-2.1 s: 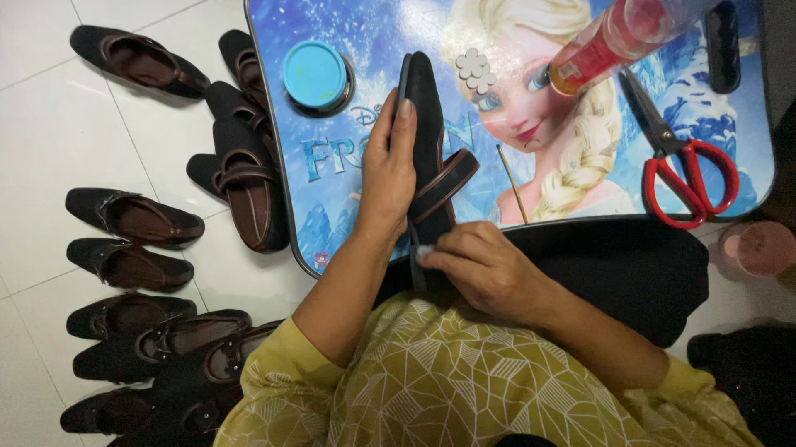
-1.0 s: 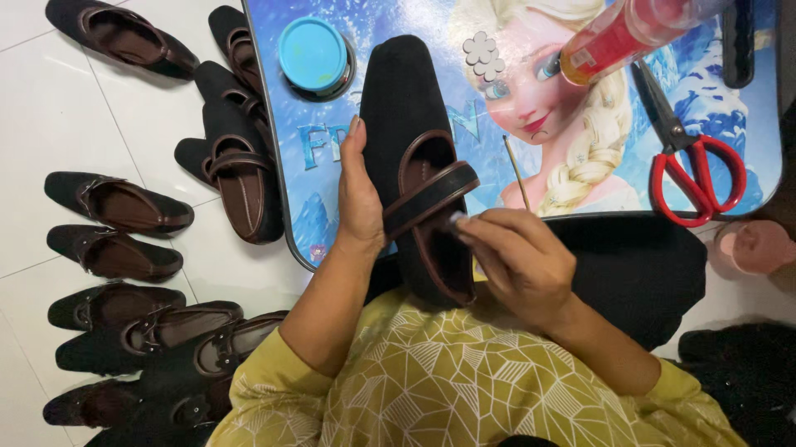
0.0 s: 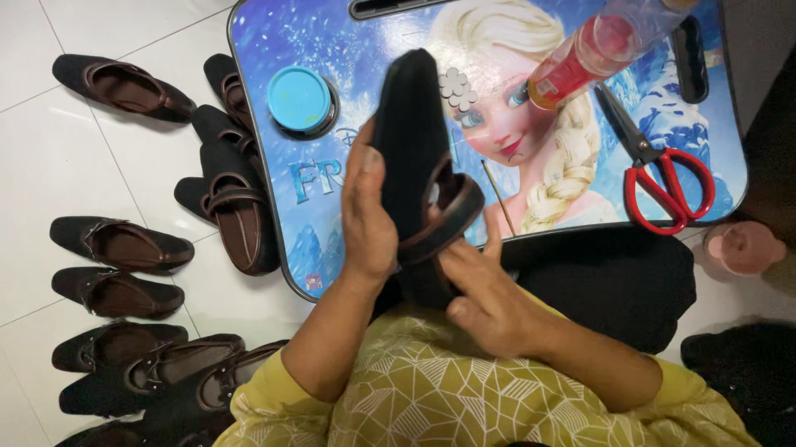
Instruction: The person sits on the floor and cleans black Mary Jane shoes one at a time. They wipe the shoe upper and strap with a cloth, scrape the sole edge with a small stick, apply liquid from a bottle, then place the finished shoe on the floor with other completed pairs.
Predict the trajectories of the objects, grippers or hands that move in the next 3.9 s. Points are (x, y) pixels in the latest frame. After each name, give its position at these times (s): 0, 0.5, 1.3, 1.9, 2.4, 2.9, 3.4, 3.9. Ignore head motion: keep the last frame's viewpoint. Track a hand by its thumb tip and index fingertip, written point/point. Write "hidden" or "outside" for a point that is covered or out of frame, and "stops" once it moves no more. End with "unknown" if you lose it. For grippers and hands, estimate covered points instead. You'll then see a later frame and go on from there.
black Mary Jane shoe with brown trim: (420, 180) (383, 175) (409, 168) (440, 191) (443, 219) (435, 200) (405, 170) (372, 147)
small white cloth: (435, 195) (535, 245) (441, 285) (436, 273) (431, 263) (521, 274) (511, 273) (501, 272)
left hand: (374, 158)/(393, 118) (289, 121)/(340, 97) (329, 141)/(364, 101) (380, 126)/(439, 121) (399, 151)/(449, 157) (384, 140)/(433, 139) (344, 105)/(353, 81) (280, 97)/(330, 80)
right hand: (451, 296)/(424, 230) (603, 268)/(577, 220) (449, 275)/(437, 254) (450, 310)/(422, 277) (472, 308)/(438, 257) (532, 285)/(527, 266) (460, 341)/(456, 326) (514, 291)/(504, 273)

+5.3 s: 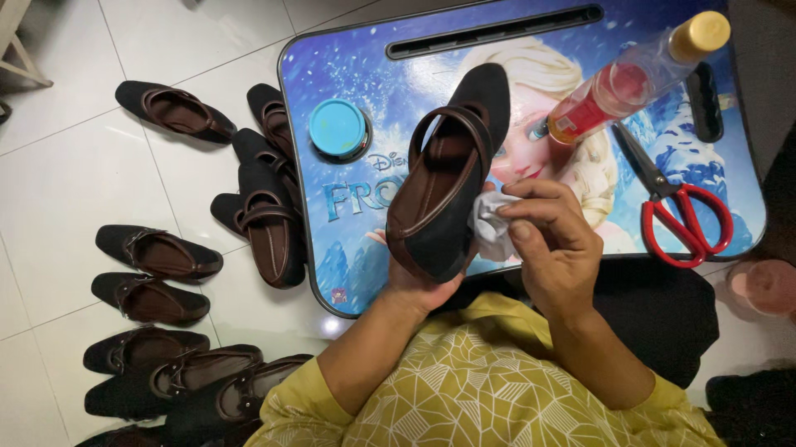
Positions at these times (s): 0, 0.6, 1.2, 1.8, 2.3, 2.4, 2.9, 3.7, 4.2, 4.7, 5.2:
black Mary Jane shoe with brown trim: (450, 171) (435, 166) (442, 187) (467, 179) (416, 226) (417, 235) (347, 223) (161, 162) (163, 149) stops
black Mary Jane shoe with brown trim: (269, 226) (269, 226) (269, 226) (269, 226) (269, 226) (269, 226) (269, 226) (269, 226) (269, 226) (255, 227) (405, 249)
small white cloth: (494, 223) (435, 265) (497, 216) (444, 257) (590, 225) (598, 215) (583, 149) (619, 187) (577, 215) (449, 213) (535, 182)
left hand: (423, 199)/(454, 174) (416, 209)/(444, 216) (420, 245)/(432, 264) (413, 219)/(449, 220) (376, 255)/(414, 256) (374, 256)/(410, 257) (289, 258)/(316, 238) (188, 158)/(173, 173) (215, 181)/(219, 191) (272, 228)/(253, 221) (423, 308)/(417, 291)
right hand: (510, 223)/(509, 213) (435, 298)/(428, 273) (489, 223)/(505, 203) (457, 292)/(444, 276) (628, 211)/(604, 203) (626, 207)/(613, 194) (592, 133)/(592, 129) (603, 194)/(611, 186) (579, 198)/(574, 197) (452, 257)/(443, 212) (535, 195)/(539, 168)

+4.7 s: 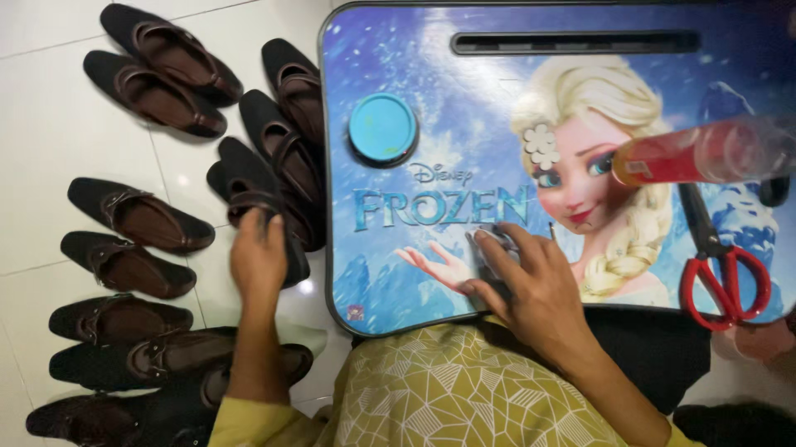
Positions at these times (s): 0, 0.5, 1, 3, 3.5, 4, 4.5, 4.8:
black Mary Jane shoe with brown trim: (259, 209) (437, 273) (435, 277) (430, 270) (463, 286) (459, 275) (477, 294) (503, 312)
small white cloth: (488, 238) (589, 223) (508, 196) hidden hidden (476, 298) (484, 319) (519, 316)
plastic bottle with red label and yellow cap: (721, 151) (721, 151) (721, 151) (752, 182) (724, 213) stops
left hand: (278, 212)/(257, 200) (448, 340)/(442, 319) (443, 339)/(441, 325) (342, 315)/(395, 321) (391, 336)/(422, 321) (387, 337)/(403, 314) (388, 323)/(427, 323) (406, 324)/(438, 321)
right hand: (481, 284)/(482, 239) (585, 235)/(598, 209) (514, 221)/(511, 192) (790, 200)/outside (700, 288)/(728, 273) (478, 323)/(475, 311) (503, 346)/(480, 321) (483, 423)/(466, 408)

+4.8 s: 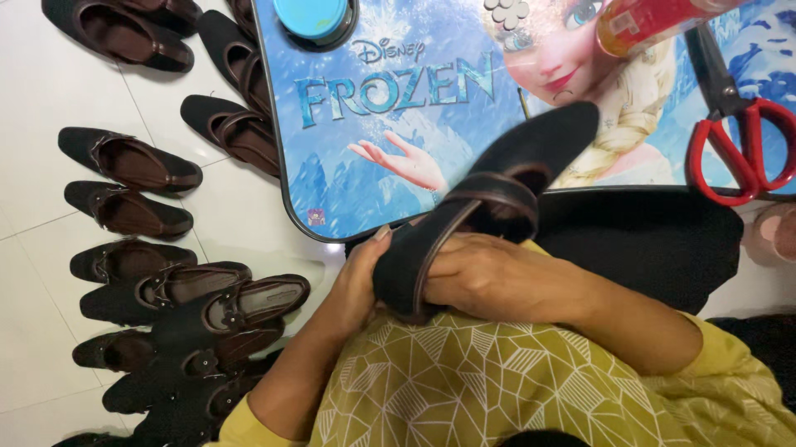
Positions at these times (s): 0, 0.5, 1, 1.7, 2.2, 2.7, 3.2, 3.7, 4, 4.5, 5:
black Mary Jane shoe with brown trim: (479, 209) (447, 177) (446, 188) (461, 193) (446, 192) (432, 191) (453, 186) (454, 132) (450, 136) (440, 146) (407, 139)
small white cloth: (477, 191) (546, 169) hidden hidden (478, 173) (453, 155) (583, 168) (473, 192) (431, 236) (456, 98) (523, 56)
left hand: (377, 228)/(414, 228) (363, 237)/(392, 223) (368, 241)/(394, 223) (397, 249)/(417, 217) (371, 246)/(399, 234) (358, 242)/(390, 236) (354, 231)/(399, 221) (423, 228)/(404, 163) (414, 223)/(398, 168) (403, 225)/(395, 173) (356, 204)/(399, 204)
right hand: (444, 302)/(425, 289) (544, 153)/(555, 141) (463, 236)/(447, 203) (451, 193)/(486, 159) (458, 251)/(462, 194) (435, 236)/(422, 184) (641, 191)/(651, 186) (464, 211)/(474, 178) (452, 255)/(439, 238) (471, 113)/(464, 88) (522, 66)/(519, 48)

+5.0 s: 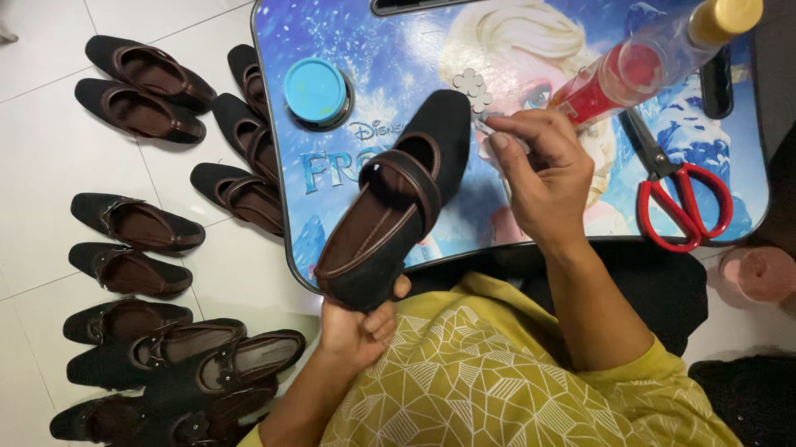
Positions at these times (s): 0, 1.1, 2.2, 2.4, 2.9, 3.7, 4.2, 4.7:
black Mary Jane shoe with brown trim: (398, 201) (424, 193) (435, 192) (436, 197) (431, 207) (434, 215) (444, 254) (461, 258)
small white cloth: (495, 134) (390, 281) (574, 207) (752, 150) (740, 18) (691, 160) (734, 72) (513, 196)
plastic bottle with red label and yellow cap: (641, 68) (641, 68) (641, 68) (641, 68) (657, 66) (629, 140) (622, 107) (624, 93)
left hand: (352, 261)/(393, 260) (379, 258)/(412, 273) (369, 243)/(430, 255) (379, 242)/(437, 250) (382, 237)/(436, 247) (417, 273)/(415, 231) (442, 320)/(411, 244) (445, 324)/(420, 246)
right hand: (495, 142)/(491, 128) (407, 296)/(391, 283) (583, 216)/(579, 209) (764, 160)/(791, 120) (742, 29)/outside (753, 126)/(734, 114) (712, 131)/(730, 105) (517, 217)/(510, 197)

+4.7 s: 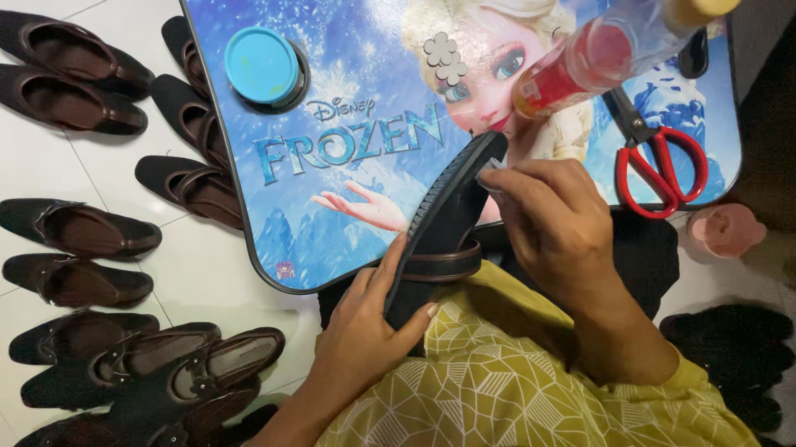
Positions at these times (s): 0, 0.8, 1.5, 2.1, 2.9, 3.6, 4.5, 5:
black Mary Jane shoe with brown trim: (439, 242) (452, 240) (454, 242) (456, 242) (453, 238) (448, 233) (408, 218) (401, 210)
small white cloth: (490, 174) (477, 210) (473, 202) (495, 195) (535, 181) (486, 215) (477, 202) (456, 237)
left hand: (427, 313)/(396, 234) (434, 315)/(406, 234) (436, 313)/(409, 235) (435, 315)/(410, 236) (435, 312)/(407, 232) (428, 309)/(400, 232) (332, 235)/(421, 247) (331, 231)/(419, 234)
right hand: (495, 196)/(487, 176) (486, 230)/(474, 213) (482, 223)/(469, 204) (494, 221)/(487, 205) (529, 199)/(530, 179) (502, 227)/(491, 211) (486, 213)/(480, 197) (467, 251)/(456, 237)

